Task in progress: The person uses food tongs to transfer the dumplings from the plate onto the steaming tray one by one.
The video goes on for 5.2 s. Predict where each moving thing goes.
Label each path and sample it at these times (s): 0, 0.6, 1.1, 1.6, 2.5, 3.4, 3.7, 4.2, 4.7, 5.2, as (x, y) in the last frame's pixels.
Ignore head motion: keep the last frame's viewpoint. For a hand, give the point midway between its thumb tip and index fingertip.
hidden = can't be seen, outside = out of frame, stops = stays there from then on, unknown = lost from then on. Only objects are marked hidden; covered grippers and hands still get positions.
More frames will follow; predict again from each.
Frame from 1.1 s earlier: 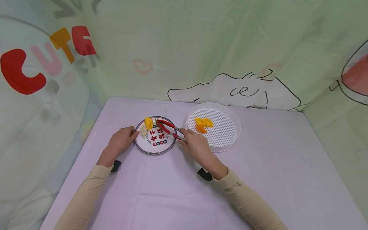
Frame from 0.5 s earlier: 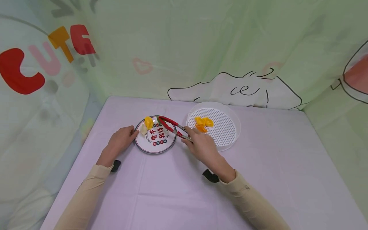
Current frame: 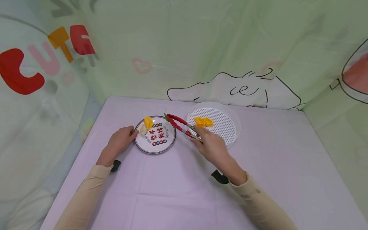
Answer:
red-tipped metal tongs: (185, 127) (201, 126) (213, 123) (221, 123) (223, 124) (214, 122) (202, 122) (192, 124) (181, 129) (172, 131)
green dumpling: (167, 118) (182, 113) (195, 111) (204, 110) (206, 115) stops
right hand: (199, 134) (215, 133) (228, 131) (234, 130) (236, 130) (228, 129) (217, 129) (206, 130) (195, 135) (186, 135)

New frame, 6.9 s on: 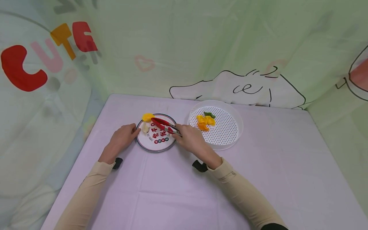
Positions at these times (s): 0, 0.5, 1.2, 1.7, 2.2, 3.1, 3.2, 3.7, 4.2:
red-tipped metal tongs: (170, 128) (170, 128) (170, 129) (172, 130) (175, 130) (188, 127) (190, 126) (203, 124) (216, 124)
yellow dumpling: (148, 118) (152, 120) (154, 121) (155, 122) (157, 122) (170, 116) (171, 116) (184, 111) (197, 109)
right hand: (182, 132) (182, 131) (183, 132) (184, 134) (187, 135) (202, 134) (204, 133) (217, 131) (229, 130)

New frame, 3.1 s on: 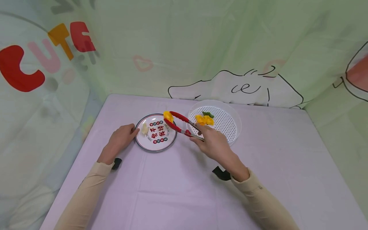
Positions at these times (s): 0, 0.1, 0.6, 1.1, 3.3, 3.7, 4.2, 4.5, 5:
red-tipped metal tongs: (187, 127) (189, 126) (201, 123) (215, 123) (236, 128) (234, 127) (228, 125) (223, 125) (213, 127)
yellow dumpling: (168, 116) (170, 116) (182, 111) (196, 109) (220, 120) stops
right hand: (200, 133) (202, 133) (215, 130) (227, 129) (248, 135) (247, 133) (240, 132) (236, 132) (226, 133)

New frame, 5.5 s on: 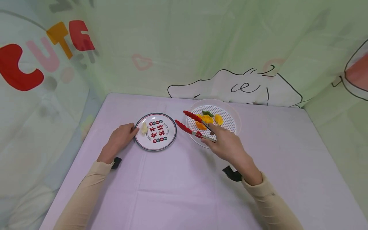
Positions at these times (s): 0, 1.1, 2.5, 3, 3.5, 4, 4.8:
red-tipped metal tongs: (200, 127) (173, 134) (164, 133) (165, 135) (168, 135) (172, 132) (188, 127)
white dumpling: (144, 128) (144, 128) (144, 128) (146, 130) (153, 130) (156, 127) (172, 119)
right hand: (213, 134) (186, 139) (176, 136) (177, 137) (180, 138) (184, 136) (202, 132)

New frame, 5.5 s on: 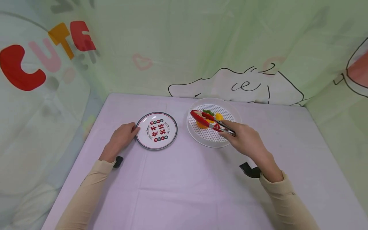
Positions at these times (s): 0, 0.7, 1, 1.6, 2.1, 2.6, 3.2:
red-tipped metal tongs: (216, 123) (231, 129) (231, 130) (231, 127) (200, 141) (189, 149) (183, 149)
white dumpling: (198, 113) (215, 122) (216, 124) (215, 131) stops
right hand: (228, 129) (245, 134) (245, 135) (243, 133) (211, 146) (199, 152) (194, 152)

